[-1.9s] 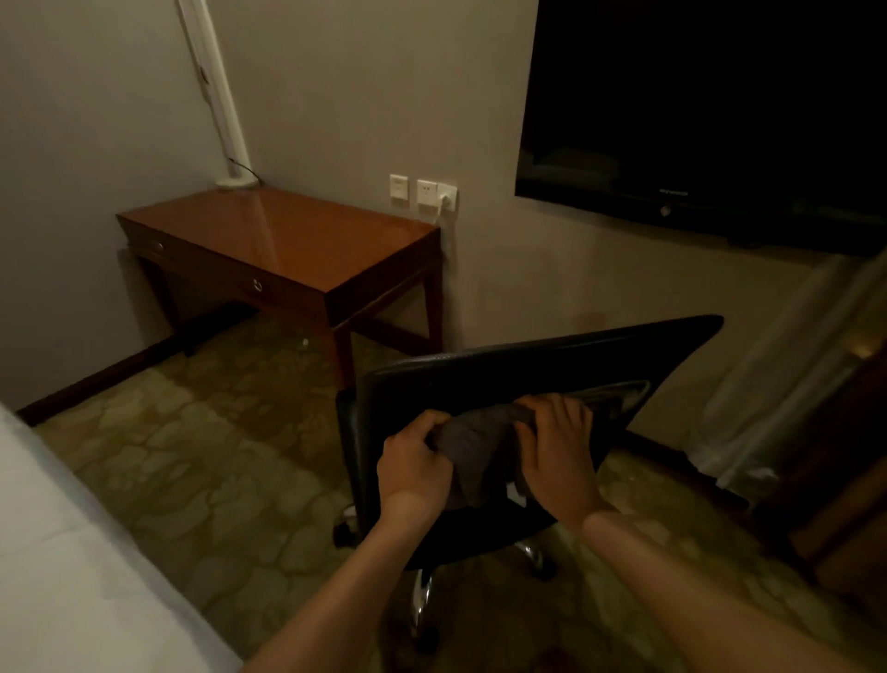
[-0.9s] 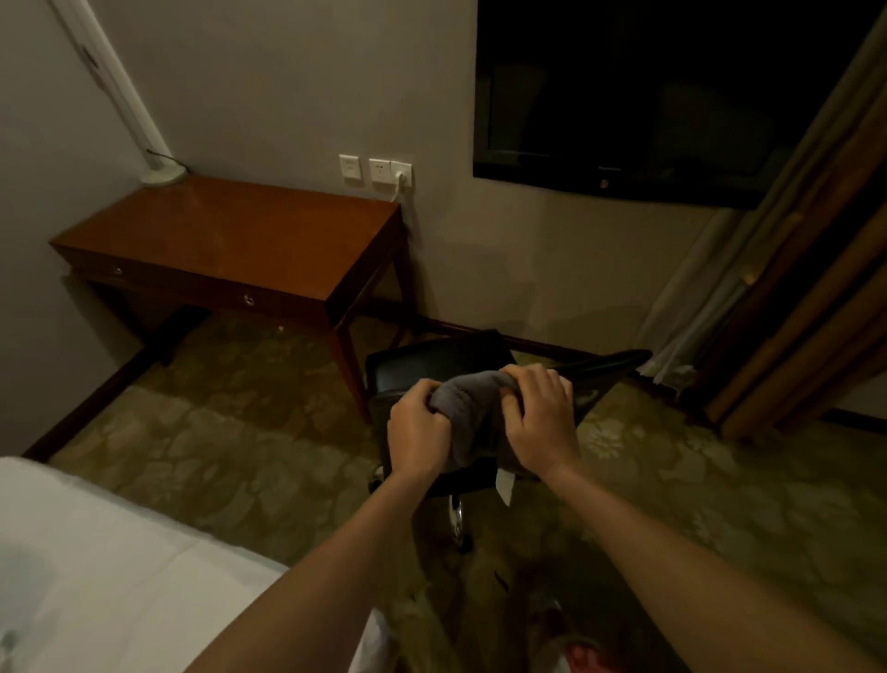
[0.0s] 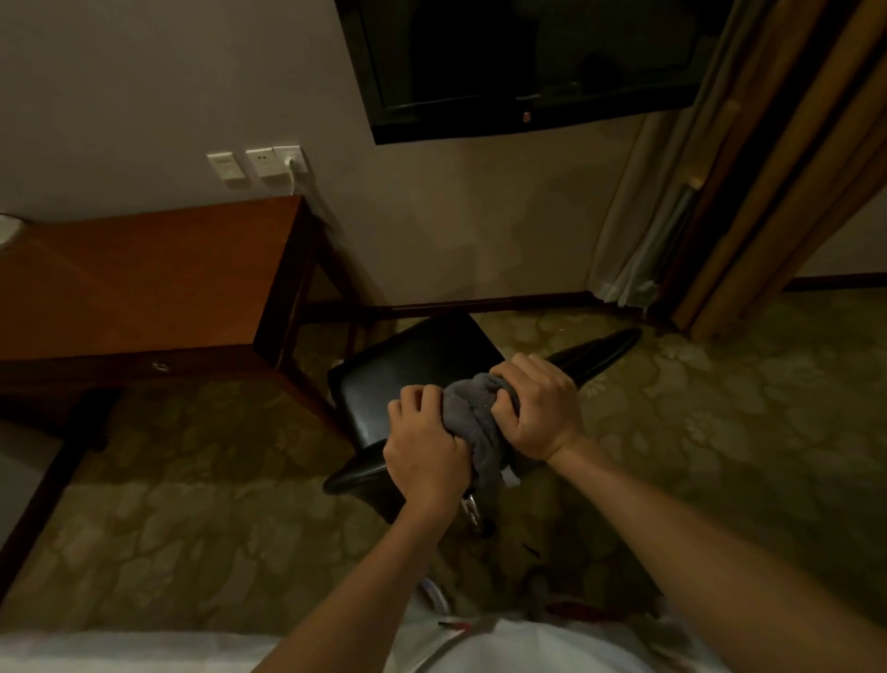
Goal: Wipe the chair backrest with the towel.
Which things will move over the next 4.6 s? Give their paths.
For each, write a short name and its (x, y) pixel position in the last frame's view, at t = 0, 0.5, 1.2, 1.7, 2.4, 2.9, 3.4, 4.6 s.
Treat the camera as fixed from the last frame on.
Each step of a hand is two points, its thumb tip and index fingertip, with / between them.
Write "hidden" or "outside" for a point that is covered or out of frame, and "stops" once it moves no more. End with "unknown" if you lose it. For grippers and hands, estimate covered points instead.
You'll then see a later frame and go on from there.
gray towel: (478, 423) (400, 455) (325, 480) (303, 476) (351, 510) (379, 518) (399, 504) (365, 511)
left hand: (450, 415)/(445, 402) (380, 441)/(373, 443) (297, 443)/(294, 442) (269, 448)/(263, 446) (307, 487)/(309, 478) (368, 498)/(373, 470) (355, 499)/(380, 470) (334, 528)/(366, 492)
right hand: (497, 386)/(498, 384) (429, 422)/(436, 415) (337, 462)/(362, 441) (316, 466)/(338, 449) (366, 499)/(382, 502) (370, 522)/(395, 497) (379, 509)/(425, 499) (335, 492)/(354, 487)

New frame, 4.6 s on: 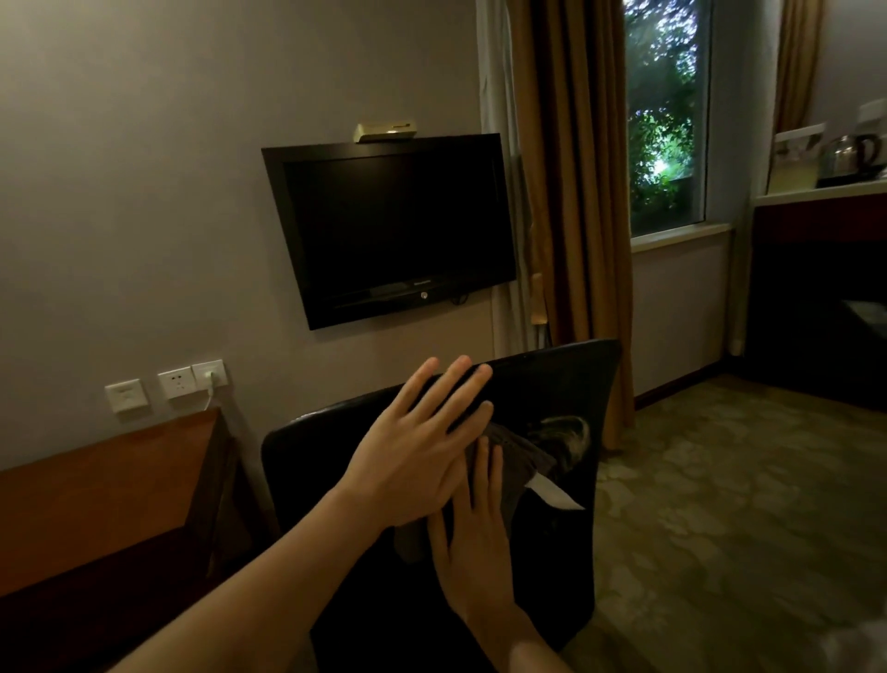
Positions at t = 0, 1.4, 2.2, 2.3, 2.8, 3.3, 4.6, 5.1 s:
gray towel: (478, 486) (531, 466) (536, 479) (538, 468) (546, 463) (540, 542) (562, 468) (553, 530)
left hand: (473, 443)/(484, 403) (519, 398)/(510, 360) (501, 402)/(488, 365) (499, 403)/(487, 365) (496, 403)/(481, 367) (494, 403)/(478, 372) (503, 399)/(483, 373) (506, 400)/(489, 373)
right hand: (426, 497)/(457, 445) (500, 471)/(536, 429) (510, 479)/(549, 445) (507, 469)/(545, 431) (526, 464)/(567, 432) (536, 518)/(561, 506) (553, 451)/(591, 430) (559, 497)/(585, 489)

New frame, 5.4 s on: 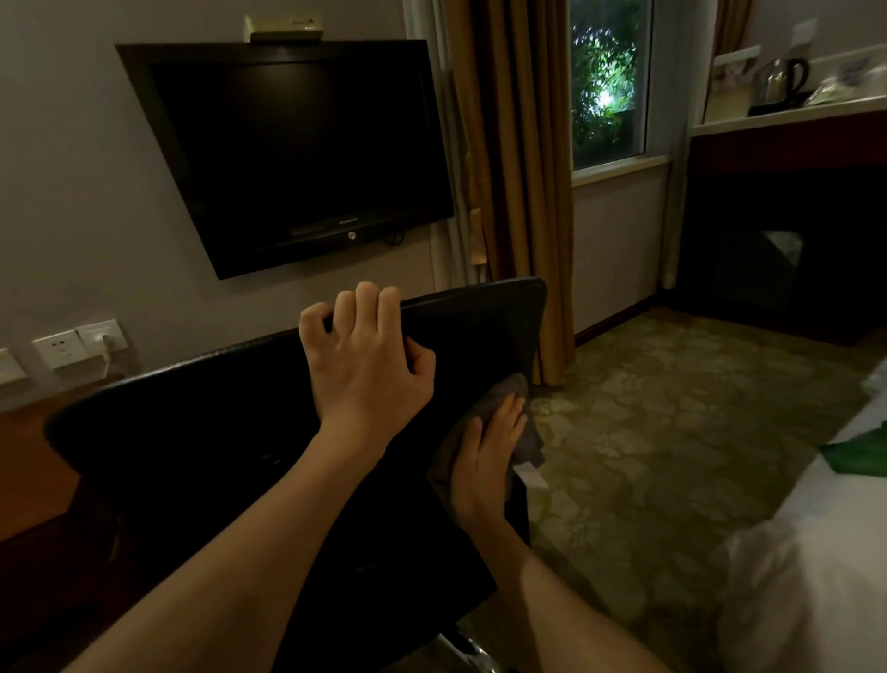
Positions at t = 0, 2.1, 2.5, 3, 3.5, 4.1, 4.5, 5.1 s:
gray towel: (488, 437) (407, 380) (361, 399) (276, 436) (252, 448) (271, 524) (242, 518) (280, 533)
left hand: (409, 342)/(386, 310) (353, 351)/(358, 302) (176, 387)/(200, 348) (127, 372)/(194, 359) (122, 369)/(184, 369) (112, 379)/(167, 379) (113, 381)/(170, 381) (110, 374)/(174, 368)
right hand: (476, 417)/(512, 394) (357, 372)/(415, 331) (324, 385)/(385, 333) (204, 450)/(250, 376) (172, 503)/(151, 426) (242, 551)/(162, 545) (213, 538)/(162, 501) (236, 570)/(212, 518)

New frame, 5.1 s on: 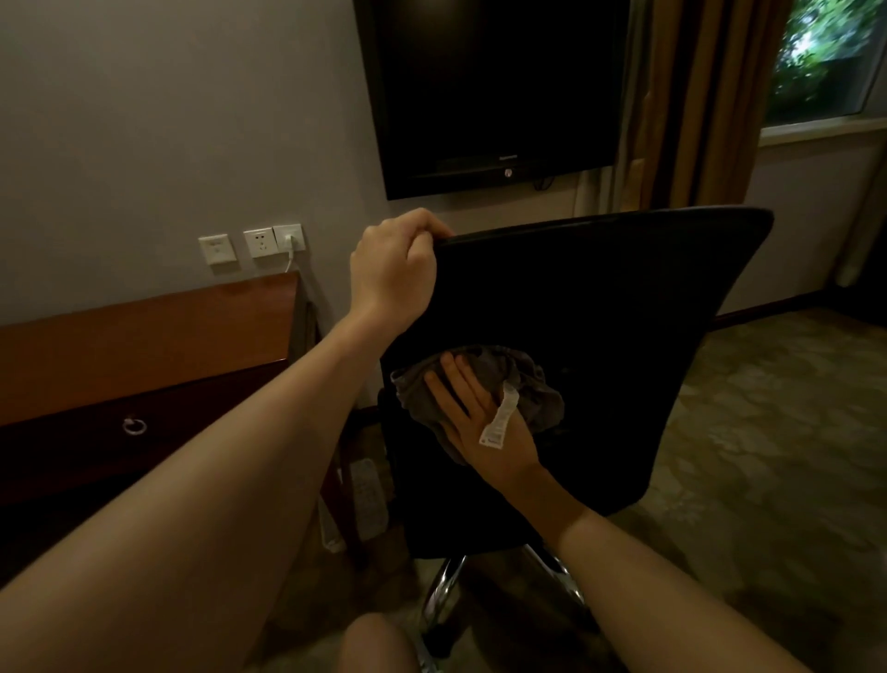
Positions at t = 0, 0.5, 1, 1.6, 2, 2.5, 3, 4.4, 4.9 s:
gray towel: (478, 400) (492, 410) (532, 333) (530, 371) (514, 420) (503, 456) (464, 407) (444, 483) (459, 504)
left hand: (420, 231)/(455, 238) (431, 233)/(446, 237) (497, 407)/(521, 335) (491, 409)/(503, 361) (478, 467)/(491, 416) (483, 503)/(475, 457) (441, 433)/(426, 391) (410, 492)/(407, 495) (435, 513)/(432, 510)
right hand: (439, 419)/(434, 373) (463, 433)/(452, 383) (507, 358)/(519, 313) (503, 409)/(527, 365) (500, 452)/(508, 418) (512, 500)/(501, 468) (471, 399)/(472, 385) (471, 503)/(451, 473) (486, 527)/(471, 498)

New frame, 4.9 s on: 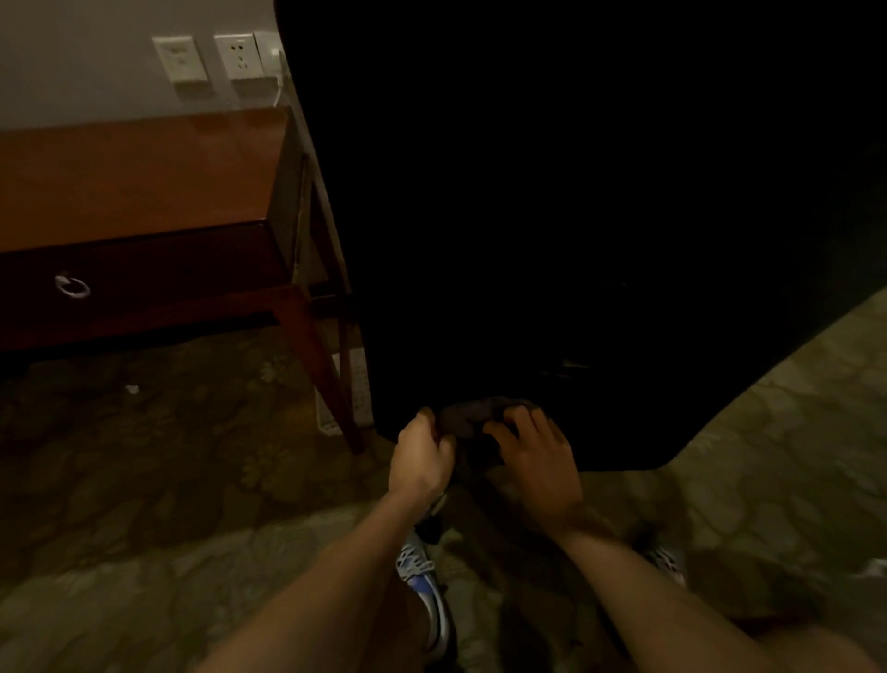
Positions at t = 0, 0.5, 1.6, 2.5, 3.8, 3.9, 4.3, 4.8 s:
gray towel: (478, 427) (587, 315) (526, 419) (699, 329) (626, 395) (619, 403) (599, 423) (579, 440)
left hand: (448, 434)/(445, 430) (526, 321)/(507, 331) (486, 419)/(480, 429) (654, 326)/(627, 347) (586, 395)/(584, 406) (582, 403)/(580, 413) (567, 432)/(566, 438) (554, 449)/(549, 456)
right hand: (507, 456)/(495, 423) (629, 316)/(622, 296) (553, 450)/(543, 420) (732, 326)/(739, 308) (651, 404)/(645, 394) (645, 410)/(639, 400) (626, 435)/(613, 429) (602, 457)/(593, 452)

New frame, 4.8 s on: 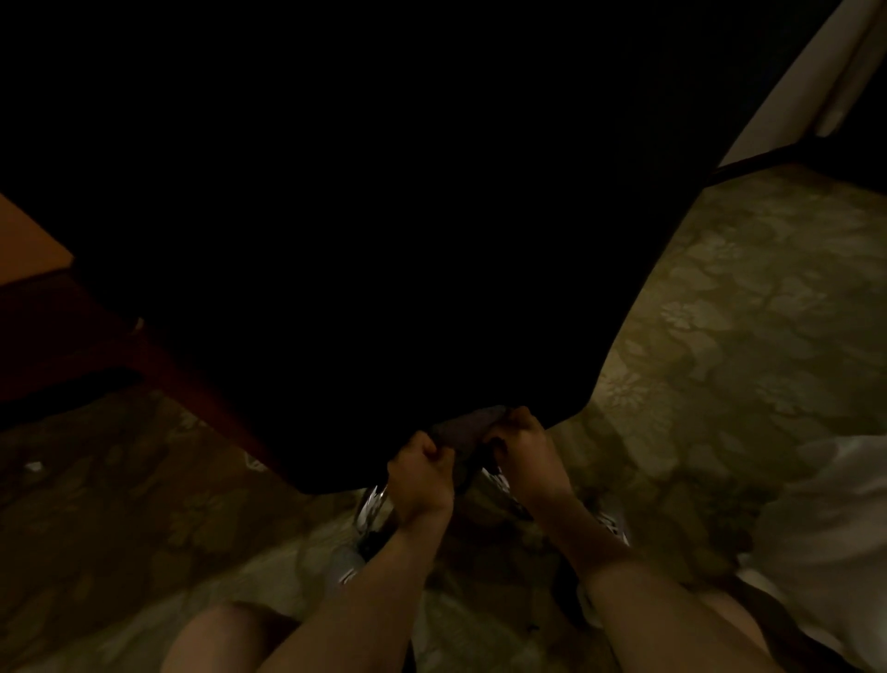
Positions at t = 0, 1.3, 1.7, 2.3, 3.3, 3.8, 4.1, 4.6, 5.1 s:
gray towel: (468, 437) (241, 377) (296, 399) (318, 448) (380, 474) (403, 442) (461, 377) (554, 241) (733, 125)
left hand: (444, 452)/(437, 462) (172, 383)/(145, 419) (234, 405)/(215, 430) (276, 450)/(261, 468) (345, 485)/(349, 484) (363, 460)/(354, 472) (406, 383)/(394, 411) (483, 244)/(469, 283) (649, 137)/(638, 177)
right hand: (494, 450)/(485, 446) (300, 386)/(305, 366) (350, 392)/(349, 381) (357, 456)/(342, 444) (412, 492)/(404, 483) (438, 449)/(439, 440) (506, 382)/(499, 369) (608, 246)/(608, 229) (769, 145)/(785, 125)

